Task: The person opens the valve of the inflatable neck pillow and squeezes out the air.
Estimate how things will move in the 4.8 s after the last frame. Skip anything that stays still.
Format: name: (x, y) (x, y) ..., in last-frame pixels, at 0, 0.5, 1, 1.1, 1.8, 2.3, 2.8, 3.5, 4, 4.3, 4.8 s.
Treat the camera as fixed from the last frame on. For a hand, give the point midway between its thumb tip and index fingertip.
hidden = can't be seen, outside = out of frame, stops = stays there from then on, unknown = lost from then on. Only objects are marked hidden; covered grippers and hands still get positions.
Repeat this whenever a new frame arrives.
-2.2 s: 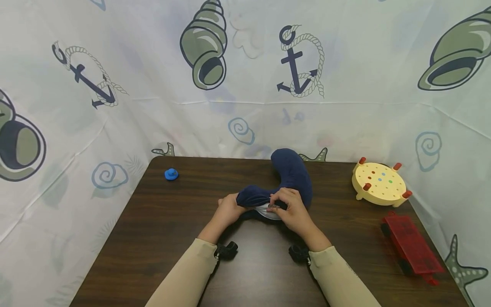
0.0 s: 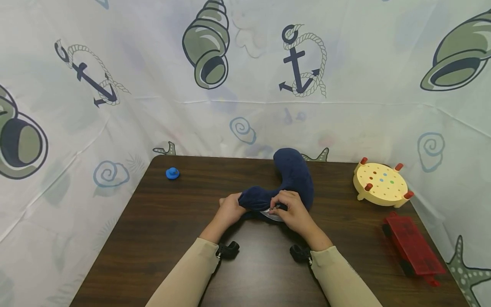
navy blue inflatable neck pillow: (278, 191) (280, 191) (279, 191) (278, 190) (269, 191) (267, 198) (267, 199) stops
right hand: (264, 211) (262, 210) (264, 209) (263, 208) (266, 213) (266, 227) (265, 224) (264, 216) (262, 212) stops

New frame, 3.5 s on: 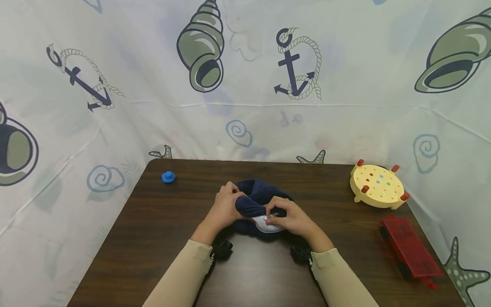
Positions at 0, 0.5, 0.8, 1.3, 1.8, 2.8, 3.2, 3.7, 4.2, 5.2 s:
left hand: (247, 209) (243, 204) (243, 198) (242, 207) (243, 207) (244, 204) (245, 199) stops

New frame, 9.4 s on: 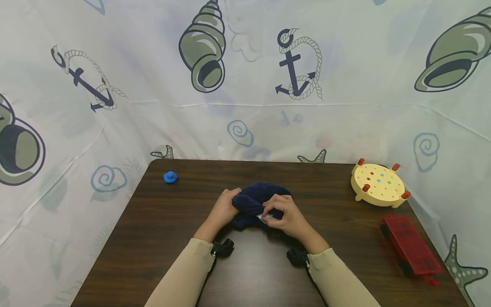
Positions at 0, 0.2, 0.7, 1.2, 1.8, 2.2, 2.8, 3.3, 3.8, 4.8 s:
left hand: (239, 201) (239, 202) (238, 202) (239, 202) (238, 203) (238, 202) (238, 203) (240, 200) (242, 202) (255, 211)

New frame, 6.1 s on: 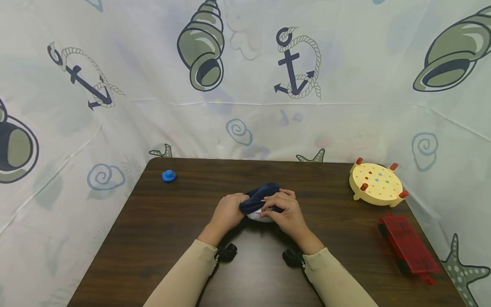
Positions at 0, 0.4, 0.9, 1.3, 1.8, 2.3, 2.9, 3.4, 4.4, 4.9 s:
left hand: (243, 207) (243, 207) (243, 207) (243, 207) (243, 207) (242, 207) (249, 197) (252, 203) (250, 203) (251, 208)

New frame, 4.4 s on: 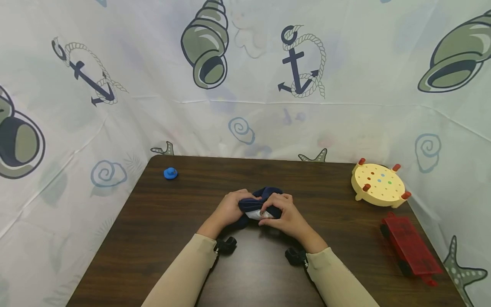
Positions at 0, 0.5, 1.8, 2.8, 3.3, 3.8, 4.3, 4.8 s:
right hand: (255, 216) (256, 204) (256, 210) (254, 210) stops

